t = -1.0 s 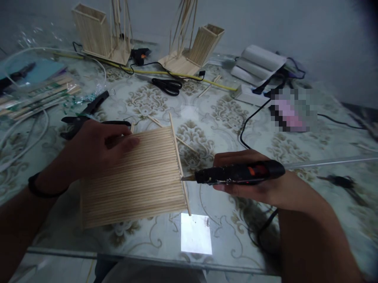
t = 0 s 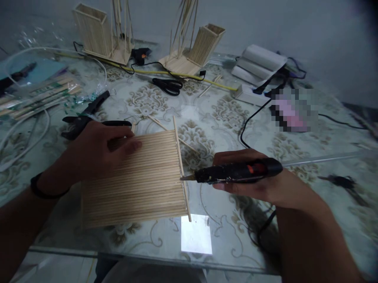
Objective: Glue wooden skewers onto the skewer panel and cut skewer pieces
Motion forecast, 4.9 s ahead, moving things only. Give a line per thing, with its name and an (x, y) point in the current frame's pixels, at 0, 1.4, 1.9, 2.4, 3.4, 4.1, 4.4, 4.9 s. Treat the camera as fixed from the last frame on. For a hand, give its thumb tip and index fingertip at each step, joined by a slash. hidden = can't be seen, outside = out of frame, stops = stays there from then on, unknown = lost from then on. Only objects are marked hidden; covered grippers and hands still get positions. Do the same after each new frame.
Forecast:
wooden skewer panel: (136, 181) (139, 180) (136, 175) (137, 185) (138, 190) (137, 190) (137, 184) (136, 172)
black hot glue gun: (237, 172) (238, 169) (234, 179) (236, 174) (240, 163) (238, 161) (236, 167) (230, 175)
left hand: (138, 140)/(125, 151) (139, 142)/(129, 151) (135, 135)/(127, 144) (141, 148)/(133, 156) (144, 151)/(135, 162) (144, 151)/(137, 160) (140, 145)/(131, 156) (135, 136)/(124, 147)
right hand: (211, 187)/(230, 186) (211, 183)/(234, 181) (214, 194)/(225, 188) unknown

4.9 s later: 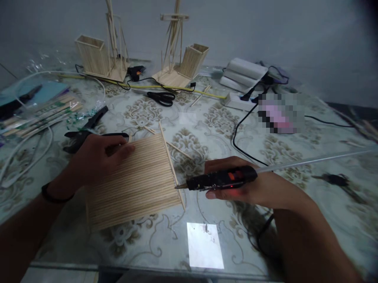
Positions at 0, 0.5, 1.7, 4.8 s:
wooden skewer panel: (133, 182) (133, 182) (134, 199) hidden
black hot glue gun: (221, 179) (219, 183) (221, 170) (197, 144)
left hand: (131, 147)/(122, 158) (132, 147)/(123, 157) (140, 163)/(131, 172) unknown
right hand: (204, 196)/(208, 185) (204, 199)/(211, 191) (199, 183)/(214, 181) (210, 162)/(206, 139)

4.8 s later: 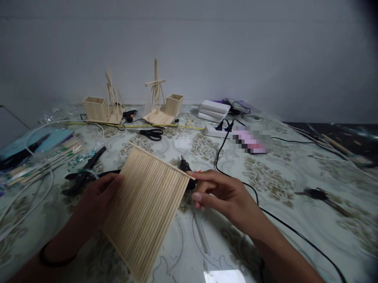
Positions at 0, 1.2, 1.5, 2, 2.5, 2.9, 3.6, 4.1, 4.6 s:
wooden skewer panel: hidden (131, 257) (134, 257) (129, 248) (120, 256) (111, 263) (102, 281) (101, 282) outside
black cutting pliers: (84, 177) (84, 177) (85, 179) (91, 167) (136, 126) (174, 182) (160, 230) (157, 228) (174, 209)
right hand: (191, 195)/(184, 175) (115, 178)/(100, 164) (110, 179)/(84, 163) (104, 165)/(96, 155) (154, 133)/(143, 124) (163, 189)/(163, 184) (152, 222)/(145, 210) (149, 251)/(159, 230) (163, 217)/(176, 211)

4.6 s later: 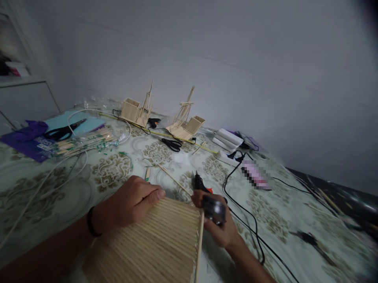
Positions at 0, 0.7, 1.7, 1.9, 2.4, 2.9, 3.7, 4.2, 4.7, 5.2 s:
wooden skewer panel: (151, 244) (170, 188) (186, 174) (187, 175) (151, 156) (140, 162) (124, 173) stops
black cutting pliers: (213, 208) (241, 174) (227, 180) (225, 180) (239, 177) (295, 182) outside (354, 181) (214, 192) (207, 195)
single wooden skewer: (175, 181) (175, 181) (175, 181) (175, 181) (175, 181) (175, 181) (173, 171) (172, 163) (186, 188) (185, 195)
left hand: (163, 190)/(148, 209) (151, 171)/(153, 169) (153, 177)/(164, 177) (152, 178)/(163, 178) (134, 150)/(129, 147) unknown
right hand: (200, 213)/(199, 213) (235, 171)/(212, 175) (216, 173)/(201, 187) (210, 173)/(207, 193) (229, 167)/(211, 183) (253, 171)/(245, 187) (347, 192)/(327, 201) (291, 169)/(286, 190) (213, 200)/(208, 178) (204, 200)/(204, 187)

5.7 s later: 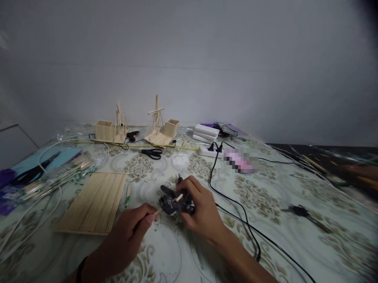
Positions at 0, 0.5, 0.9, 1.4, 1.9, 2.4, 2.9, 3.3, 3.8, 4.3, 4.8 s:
black cutting pliers: (175, 202) (181, 198) (177, 211) (184, 198) (178, 217) (203, 197) (177, 217) (182, 205) (176, 220) (195, 207) (175, 221)
single wooden skewer: (162, 209) (159, 211) (160, 217) (158, 207) (166, 219) (159, 209) (164, 222) (160, 214) (166, 222) (162, 215) (166, 224)
left hand: (153, 213)/(153, 227) (151, 214)/(152, 229) (149, 219)/(154, 230) (149, 212)/(151, 227) (152, 223)/(159, 234) (148, 214)/(151, 227) (152, 225)/(159, 232) (149, 219)/(153, 231) (152, 224)/(159, 231) (150, 217)/(153, 231) (152, 226)/(160, 233)
right hand: (182, 207)/(179, 197) (187, 204)/(179, 187) (184, 209)/(177, 197) (186, 197)/(191, 203) (177, 200)/(176, 196) (190, 191)/(188, 185) (173, 197)/(176, 199) (183, 195)/(189, 208) (176, 205)/(173, 199) (184, 196)/(184, 194) (174, 202)/(175, 204)

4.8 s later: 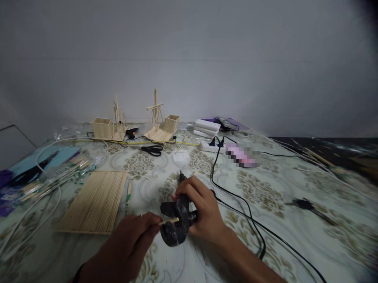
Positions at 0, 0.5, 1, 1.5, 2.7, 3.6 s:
black cutting pliers: (177, 219) (183, 212) (179, 223) (177, 225) (177, 223) (175, 214)
left hand: (153, 225)/(162, 231) (152, 219)/(158, 232) (157, 225)/(162, 231) (155, 228)/(161, 229) (152, 231)/(161, 229) (149, 225)/(154, 232)
right hand: (176, 199)/(177, 202) (181, 199)/(176, 186) (173, 195)/(175, 200) (174, 200)/(175, 203) (176, 197)/(179, 206) (179, 194)/(186, 212)

